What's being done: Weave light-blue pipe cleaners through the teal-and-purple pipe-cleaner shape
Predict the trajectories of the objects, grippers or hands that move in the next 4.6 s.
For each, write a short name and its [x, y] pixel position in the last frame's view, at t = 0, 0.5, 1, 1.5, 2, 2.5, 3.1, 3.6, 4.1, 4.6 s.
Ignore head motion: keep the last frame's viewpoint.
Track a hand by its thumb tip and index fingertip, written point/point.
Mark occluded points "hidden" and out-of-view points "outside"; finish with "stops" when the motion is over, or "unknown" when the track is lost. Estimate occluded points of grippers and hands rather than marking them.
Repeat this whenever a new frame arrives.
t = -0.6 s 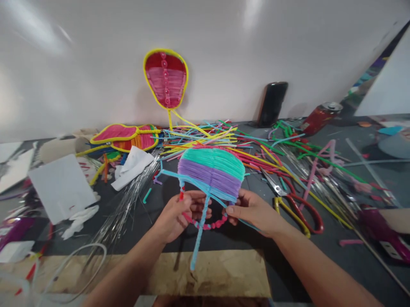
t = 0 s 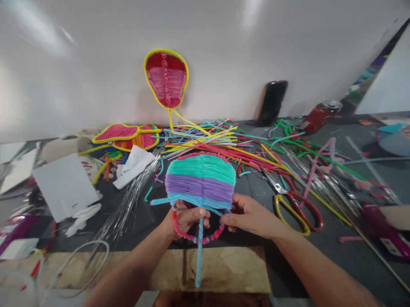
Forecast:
teal-and-purple woven pipe-cleaner shape: [201, 189] [197, 187] [197, 188] [203, 189] [182, 179] [192, 184] [195, 185] [196, 185] stops
left hand: [207, 209]/[206, 210] [205, 199]/[204, 209] [200, 197]/[198, 201] [204, 202]/[204, 209] [194, 192]/[196, 196] [203, 199]/[206, 202] [201, 199]/[204, 198] [199, 199]/[202, 198] [204, 208]/[207, 201] [200, 206]/[204, 204]
right hand: [220, 219]/[219, 210] [225, 202]/[226, 208] [226, 208]/[224, 212] [227, 213]/[222, 210] [227, 191]/[226, 191] [222, 199]/[217, 199] [225, 198]/[223, 205] [221, 201]/[221, 207] [225, 197]/[223, 201] [225, 198]/[222, 202]

